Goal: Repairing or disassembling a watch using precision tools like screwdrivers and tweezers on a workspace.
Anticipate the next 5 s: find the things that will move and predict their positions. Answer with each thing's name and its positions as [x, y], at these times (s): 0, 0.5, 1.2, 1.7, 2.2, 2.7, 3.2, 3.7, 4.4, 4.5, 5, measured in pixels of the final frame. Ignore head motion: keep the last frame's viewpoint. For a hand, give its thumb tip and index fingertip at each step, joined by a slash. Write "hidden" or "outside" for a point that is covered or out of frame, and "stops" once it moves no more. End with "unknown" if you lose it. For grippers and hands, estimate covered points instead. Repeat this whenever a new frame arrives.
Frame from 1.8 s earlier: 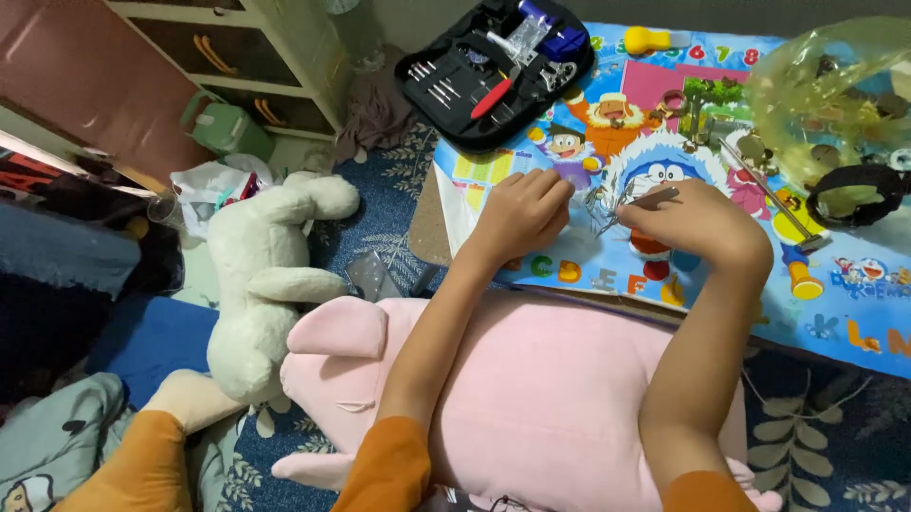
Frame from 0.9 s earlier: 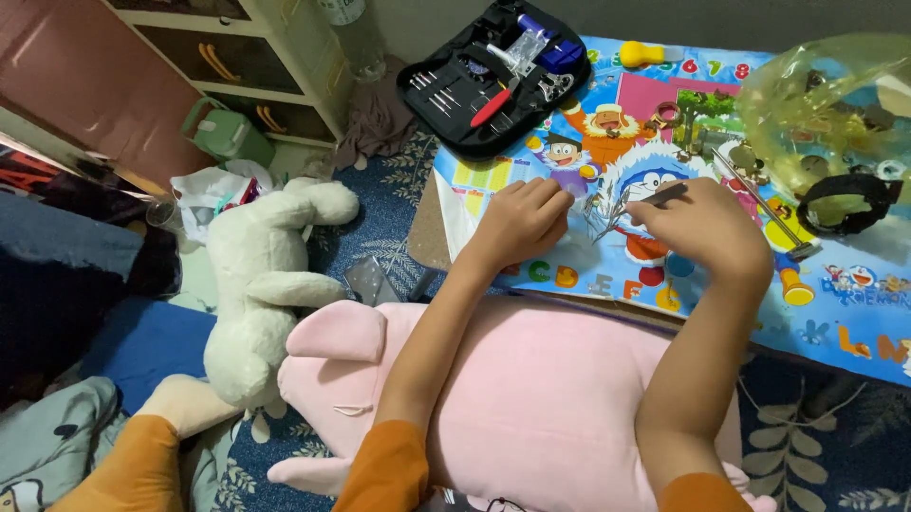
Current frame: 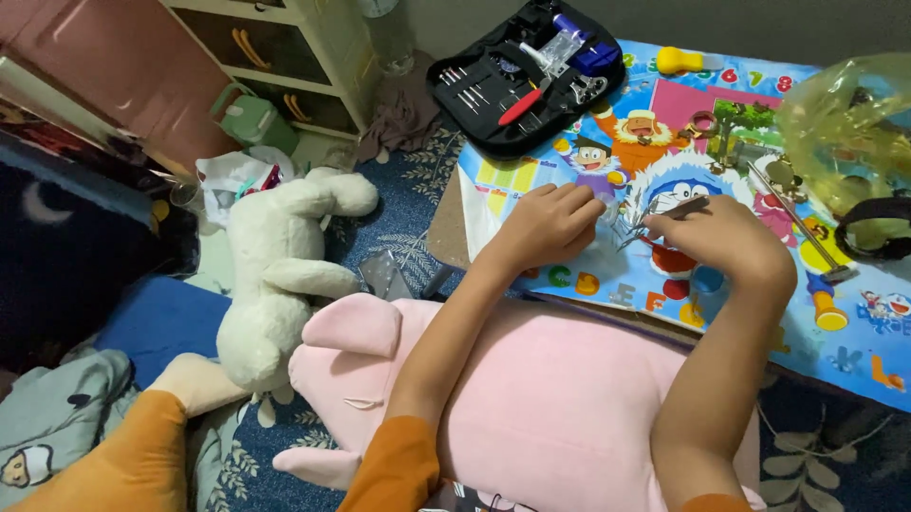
metal tweezers: [673, 213] [683, 210] [676, 206] [669, 203] [665, 205] [660, 202] [679, 192] [671, 191] [668, 193] [661, 190] [648, 194]
left hand: [590, 212]/[585, 217] [600, 217]/[595, 216] [594, 208]/[592, 209] [596, 208]/[594, 206] [597, 207]/[594, 206] [597, 210]/[598, 206] [597, 211]/[596, 207] [601, 208]/[601, 205] [599, 201]/[595, 204] stops
right hand: [646, 218]/[691, 239] [649, 212]/[658, 238] [650, 206]/[651, 224] [646, 205]/[643, 225] [645, 207]/[664, 236] [648, 210]/[671, 231] [665, 203]/[671, 230] [644, 195]/[649, 225] [653, 209]/[690, 213] [649, 207]/[666, 239] [638, 209]/[656, 240]

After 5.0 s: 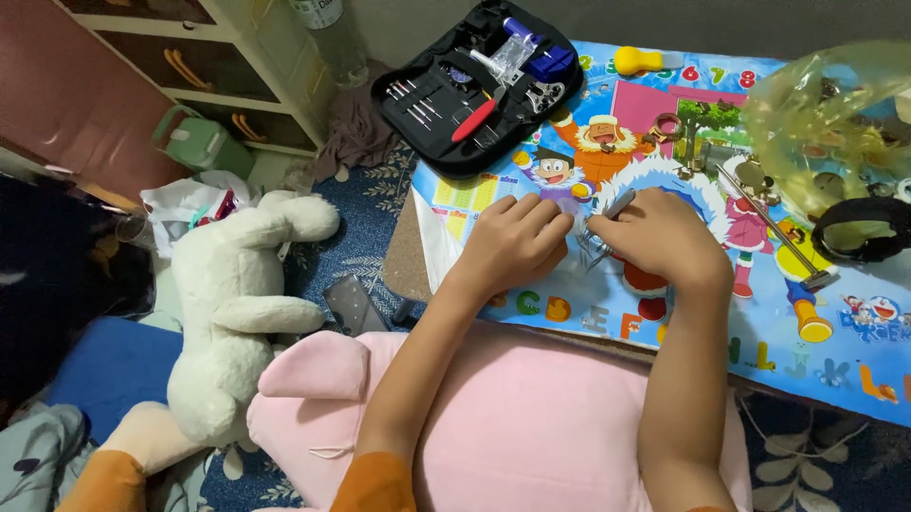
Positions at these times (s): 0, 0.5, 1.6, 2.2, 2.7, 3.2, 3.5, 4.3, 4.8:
metal tweezers: [615, 209] [614, 209] [614, 202] [607, 207] [677, 209] [693, 284] [660, 259] [727, 272] [726, 296]
small clear plastic container: hidden hidden hidden hidden hidden [456, 257] [493, 221] [489, 213] [488, 213]
left hand: [567, 226]/[557, 230] [564, 225]/[554, 230] [558, 226]/[559, 229] [554, 221]/[555, 227] [534, 216]/[535, 225] [462, 249]/[461, 246] [480, 216]/[480, 214] stops
right hand: [605, 226]/[627, 259] [609, 224]/[614, 252] [594, 213]/[602, 246] [583, 213]/[581, 250] [658, 206]/[659, 217] [675, 262]/[670, 274] [664, 247]/[644, 251] [701, 266]/[701, 264] [701, 287]/[690, 300]

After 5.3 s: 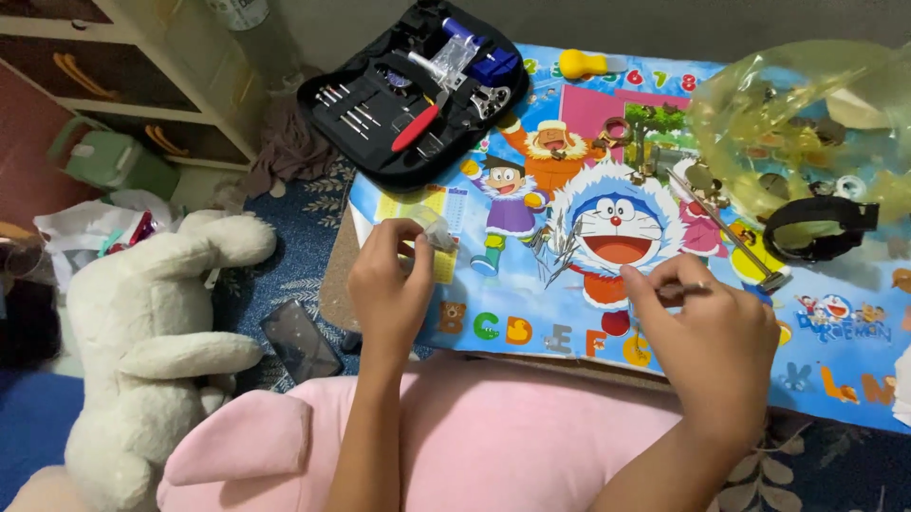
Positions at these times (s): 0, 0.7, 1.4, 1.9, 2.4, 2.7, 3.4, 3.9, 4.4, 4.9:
metal tweezers: [675, 290] [637, 287] [657, 280] [666, 271] [653, 272] [588, 285] [557, 282] [557, 273] [587, 252] [631, 252]
small clear plastic container: [436, 233] [439, 233] [439, 231] [445, 229] [480, 251] [485, 256] stops
left hand: [420, 238]/[423, 240] [424, 239]/[426, 237] [427, 239]/[428, 239] [439, 240]/[440, 240] [472, 258]/[474, 258] [475, 259]/[477, 262] [485, 261]/[485, 265] [472, 255]/[479, 257] [466, 255]/[483, 251] [447, 260]/[478, 245]
right hand: [632, 273]/[658, 302] [625, 276]/[623, 315] [632, 271]/[619, 286] [629, 260]/[619, 287] [603, 247]/[586, 250] [532, 267]/[515, 257] [500, 263]/[482, 254] [504, 261]/[483, 264] [533, 237]/[515, 242] [601, 243]/[594, 254]

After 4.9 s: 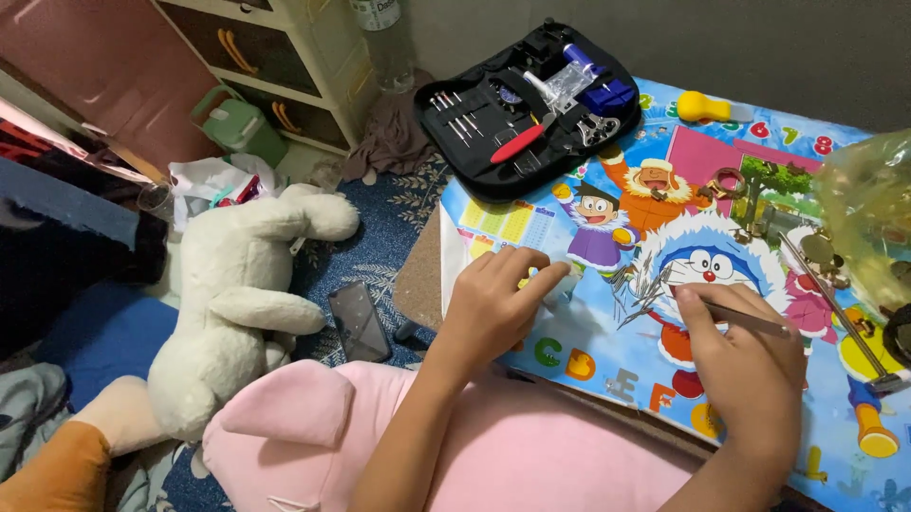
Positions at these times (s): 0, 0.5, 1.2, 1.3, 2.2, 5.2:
metal tweezers: [723, 310] [695, 306] [693, 303] [694, 303] [678, 334] hidden
small clear plastic container: [564, 282] [559, 276] [559, 272] [560, 271] [559, 274] [444, 353]
left hand: [524, 274]/[560, 267] [538, 262]/[546, 273] [553, 263]/[546, 259] [550, 265]/[537, 258] [544, 258]/[541, 260] [474, 356]/[439, 331]
right hand: [690, 292]/[678, 302] [672, 294]/[659, 301] [668, 294]/[657, 287] [668, 293]/[654, 288] [631, 294]/[605, 295] unknown

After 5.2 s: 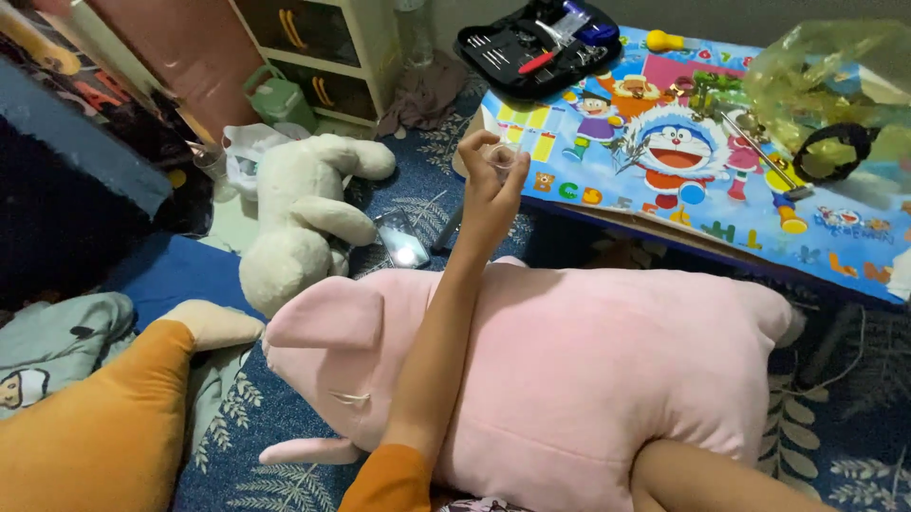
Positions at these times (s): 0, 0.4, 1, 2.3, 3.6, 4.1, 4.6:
metal tweezers: hidden [793, 240] [641, 147] [649, 151] [648, 148] [657, 126] [650, 134]
small clear plastic container: [503, 158] [507, 156] [551, 109] [582, 131] [585, 125] [570, 122] [592, 133]
left hand: [523, 156]/[499, 143] [534, 151]/[510, 140] [571, 106]/[545, 66] [586, 140]/[583, 97] [589, 141]/[588, 98] [587, 122]/[577, 92] [614, 135]/[603, 90]

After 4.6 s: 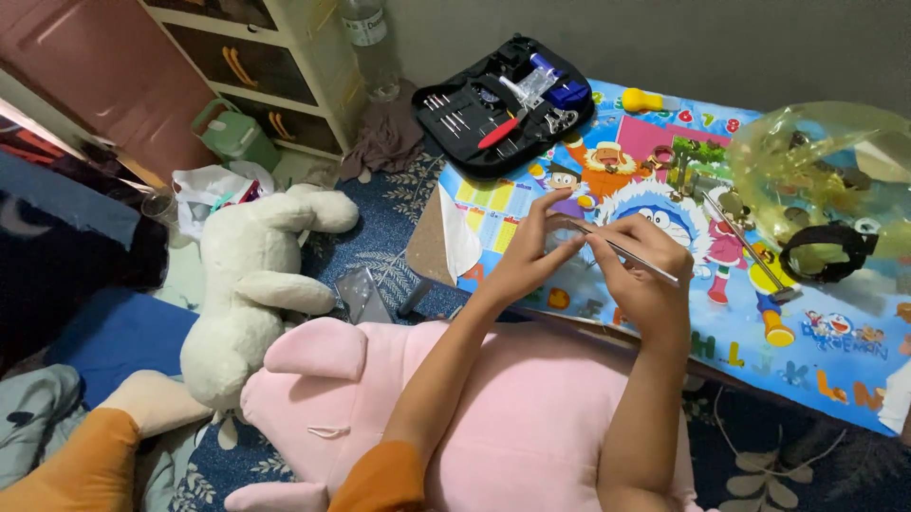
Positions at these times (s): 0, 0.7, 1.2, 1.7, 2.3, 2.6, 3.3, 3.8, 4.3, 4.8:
metal tweezers: [626, 253] [609, 250] [655, 243] [622, 244] [628, 237] [626, 236] [630, 242] [647, 238] [632, 239] [630, 238]
small clear plastic container: [564, 235] [559, 228] [527, 224] [530, 211] [519, 200] [529, 207] [568, 225] [570, 223] [566, 217] [567, 213]
left hand: [588, 239]/[575, 186] [571, 241]/[570, 204] [555, 228]/[529, 229] [561, 224]/[534, 202] [553, 213]/[521, 196] [560, 219]/[532, 201] [582, 239]/[573, 215] [584, 230]/[574, 199] [581, 222]/[544, 221] [578, 225]/[549, 224]
right hand: [589, 233]/[583, 229] [579, 233]/[593, 263] [625, 224]/[636, 264] [591, 234]/[610, 262] [597, 226]/[609, 257] [599, 223]/[611, 257] [600, 216]/[598, 262] [620, 223]/[627, 264] [613, 230]/[623, 254] [608, 231]/[619, 257]

